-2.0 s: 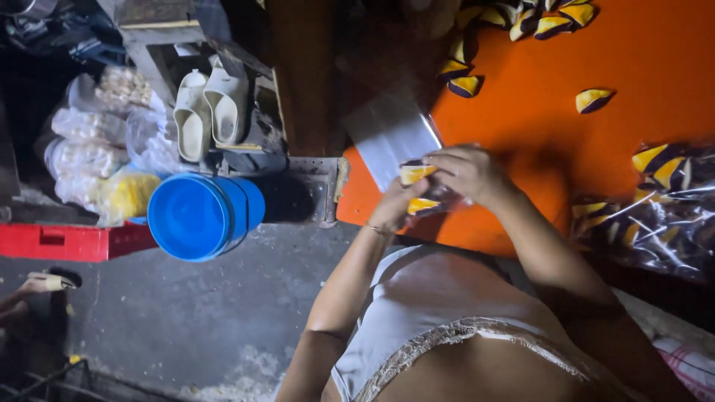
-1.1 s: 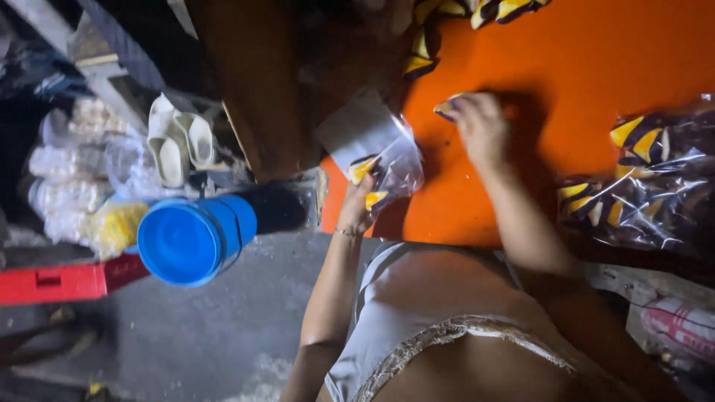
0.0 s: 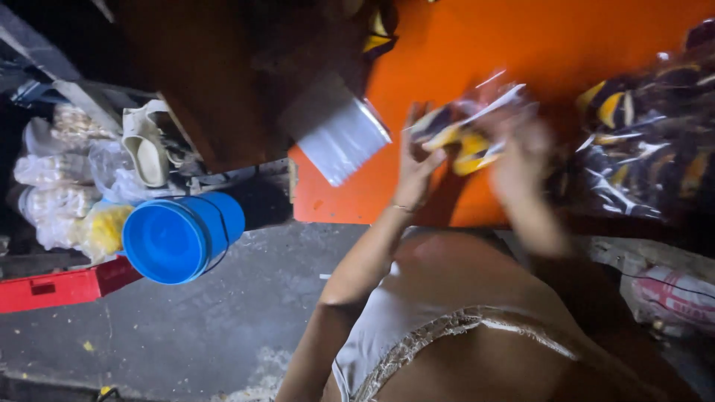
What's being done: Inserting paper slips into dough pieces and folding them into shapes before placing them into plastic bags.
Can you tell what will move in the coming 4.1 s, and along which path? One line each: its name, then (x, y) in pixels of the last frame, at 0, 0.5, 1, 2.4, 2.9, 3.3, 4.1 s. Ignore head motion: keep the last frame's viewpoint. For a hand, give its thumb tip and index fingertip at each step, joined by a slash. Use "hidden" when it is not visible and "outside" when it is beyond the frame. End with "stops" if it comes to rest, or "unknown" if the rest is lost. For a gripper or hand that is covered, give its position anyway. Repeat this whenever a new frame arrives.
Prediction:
clear plastic bag: (469, 132) (538, 170) hidden hidden hidden hidden hidden
clear plastic bag: hidden (346, 156) (430, 152) (363, 208) (370, 229) (375, 224) (383, 215)
yellow and purple folded pastry: hidden hidden hidden (410, 81) (405, 78) (391, 135) (364, 238)
left hand: (439, 151)/(423, 119) (331, 152)/(335, 138) (411, 153)/(411, 145) (341, 192)/(355, 182) (339, 213)/(356, 200) (429, 215)/(435, 192) (360, 210)/(361, 209)
right hand: (511, 119)/(504, 117) (365, 135)/(360, 121) (405, 98)/(406, 94) (422, 161)/(424, 144) (413, 88)/(403, 68) (448, 197)/(439, 187) (457, 147)/(445, 126)

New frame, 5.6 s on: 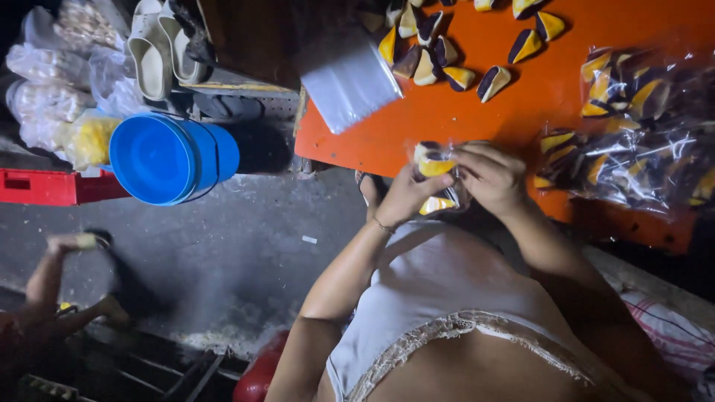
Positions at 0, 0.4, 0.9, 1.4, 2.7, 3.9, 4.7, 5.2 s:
clear plastic bag: (438, 179) (393, 165) (395, 145) (423, 158) (349, 153) (397, 173) (375, 143) (413, 134)
yellow and purple folded pastry: (437, 204) (381, 187) (372, 160) (400, 175) (323, 178) (378, 198) (349, 172) (405, 160)
yellow and purple folded pastry: (436, 165) (377, 151) (391, 128) (416, 133) hidden hidden hidden hidden
yellow and purple folded pastry: (459, 77) (453, 76) (452, 82) (450, 90) (453, 97) (471, 124) hidden hidden
yellow and purple folded pastry: (494, 83) (494, 83) (494, 83) (494, 83) (494, 83) (494, 83) (477, 63) hidden
left hand: (459, 179)/(455, 168) (391, 159)/(388, 150) (395, 139)/(404, 123) (424, 143)/(431, 145) (328, 152)/(313, 119) (395, 169)/(390, 157) (354, 140)/(362, 128) (413, 119)/(408, 107)
right hand: (447, 167)/(447, 154) (453, 85)/(452, 68) (407, 112)/(412, 107) (454, 127)/(444, 117) (447, 112)/(455, 92) (426, 156)/(436, 139) (479, 71)/(490, 61) (411, 141)/(414, 125)

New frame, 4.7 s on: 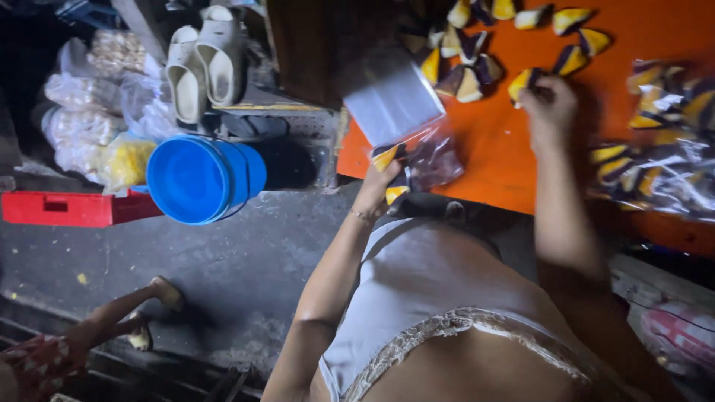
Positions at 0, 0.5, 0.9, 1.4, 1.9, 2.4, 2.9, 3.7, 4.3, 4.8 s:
clear plastic bag: (419, 165) (460, 156) (510, 154) (636, 165) (636, 165) hidden hidden hidden hidden hidden
clear plastic bag: hidden hidden hidden hidden (417, 120) (434, 158) (464, 211) (461, 187) (383, 152) (398, 180)
yellow and purple folded pastry: (395, 194) (454, 181) (495, 191) hidden hidden hidden hidden hidden hidden hidden
yellow and purple folded pastry: (532, 17) (532, 17) (532, 17) (532, 17) (532, 17) (532, 17) (522, 59) hidden hidden hidden
cream and purple folded pastry: (468, 86) (468, 86) (468, 86) (468, 86) (468, 86) (468, 86) (468, 86) (468, 86) (468, 86) (462, 123)
left hand: (401, 164)/(405, 151) (463, 141)/(454, 130) (488, 152)/(492, 139) (367, 133)/(370, 130) (409, 124)/(414, 119) (406, 146)/(419, 135) (428, 204)/(440, 199) (453, 154)/(434, 131) (374, 140)/(371, 142) (384, 175)/(386, 179)
right hand: (521, 92)/(532, 82) (466, 165)/(469, 148) (543, 165)/(583, 142) (579, 97)/(614, 72) (421, 122)/(444, 93) (540, 64)/(586, 59) (527, 59)/(510, 44) (456, 206)/(452, 181) (472, 79)/(458, 68) (468, 129)/(455, 120)

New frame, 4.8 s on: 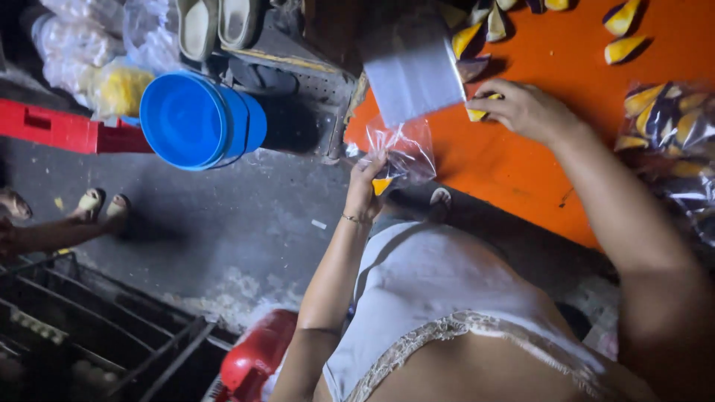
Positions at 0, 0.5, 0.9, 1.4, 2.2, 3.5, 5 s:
clear plastic bag: (400, 156) (439, 182) (382, 144) (413, 121) (418, 127) (535, 158) (635, 198)
cream and purple folded pastry: (478, 109) (427, 172) (344, 128) (375, 90) (386, 107) (522, 129) hidden
cream and purple folded pastry: (527, 76) (527, 76) (514, 98) (488, 71) hidden hidden hidden
yellow and purple folded pastry: (473, 69) (473, 69) (473, 69) (490, 57) (519, 36) hidden hidden
left hand: (387, 148)/(388, 152) (444, 175)/(436, 163) (370, 131)/(368, 124) (395, 98)/(394, 100) (412, 107)/(405, 101) (544, 144)/(526, 117) (421, 128)/(438, 128)
right hand: (483, 118)/(472, 105) (443, 178)/(441, 166) (505, 113)/(530, 94) (490, 91)/(503, 82) (517, 34)/(524, 39) (577, 134)/(590, 136) (618, 32)/(606, 2)

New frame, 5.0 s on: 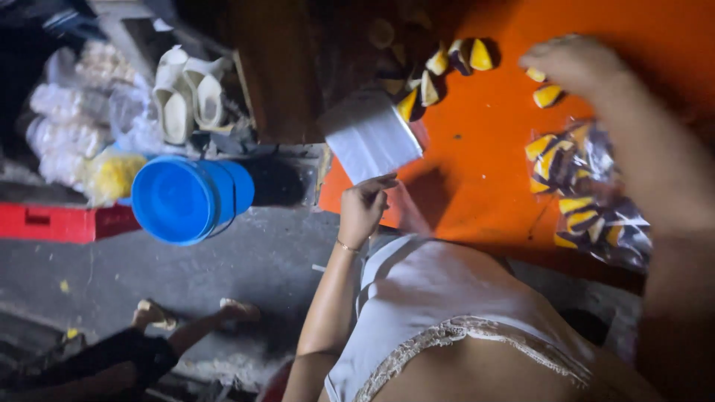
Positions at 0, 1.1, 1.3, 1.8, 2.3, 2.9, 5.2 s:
clear plastic bag: (400, 208) (383, 199) (373, 193) (357, 180) (375, 167) (359, 168) (530, 219)
yellow and purple folded pastry: (481, 55) (481, 55) (481, 55) (481, 55) (426, 103) (337, 163) hidden
yellow and purple folded pastry: (408, 106) (408, 106) (408, 106) (408, 106) (408, 106) (394, 159) hidden
cream and purple folded pastry: (429, 89) (429, 89) (429, 89) (429, 89) (430, 111) hidden hidden
yellow and purple folded pastry: (460, 56) (370, 214) (370, 208) (349, 203) (366, 196) (357, 196) hidden
left hand: (378, 196)/(394, 194) (389, 176)/(397, 173) (377, 183)/(381, 188) (343, 173)/(343, 169) (357, 165)/(355, 162) (358, 165)/(359, 164) (367, 174)/(364, 162)
right hand: (538, 82)/(522, 59) (372, 219)/(375, 198) (363, 212)/(367, 194) (459, 95)/(445, 91) (424, 111)/(427, 89) (393, 157)/(391, 147) (395, 151)/(397, 148)

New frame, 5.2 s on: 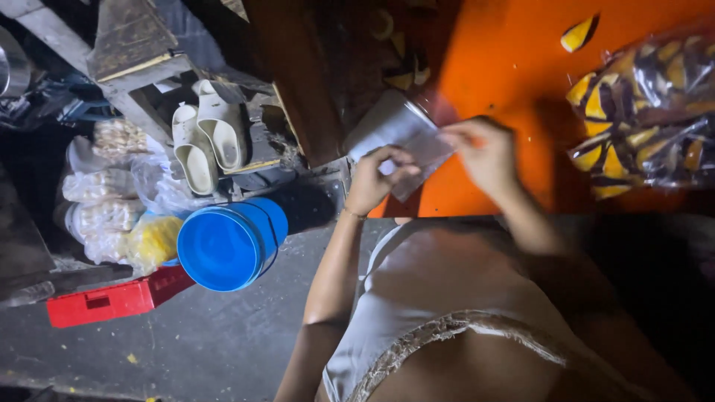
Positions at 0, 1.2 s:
clear plastic bag: (419, 156) (440, 193)
left hand: (418, 169)/(411, 158) (407, 205)/(418, 184)
right hand: (442, 137)/(443, 134) outside

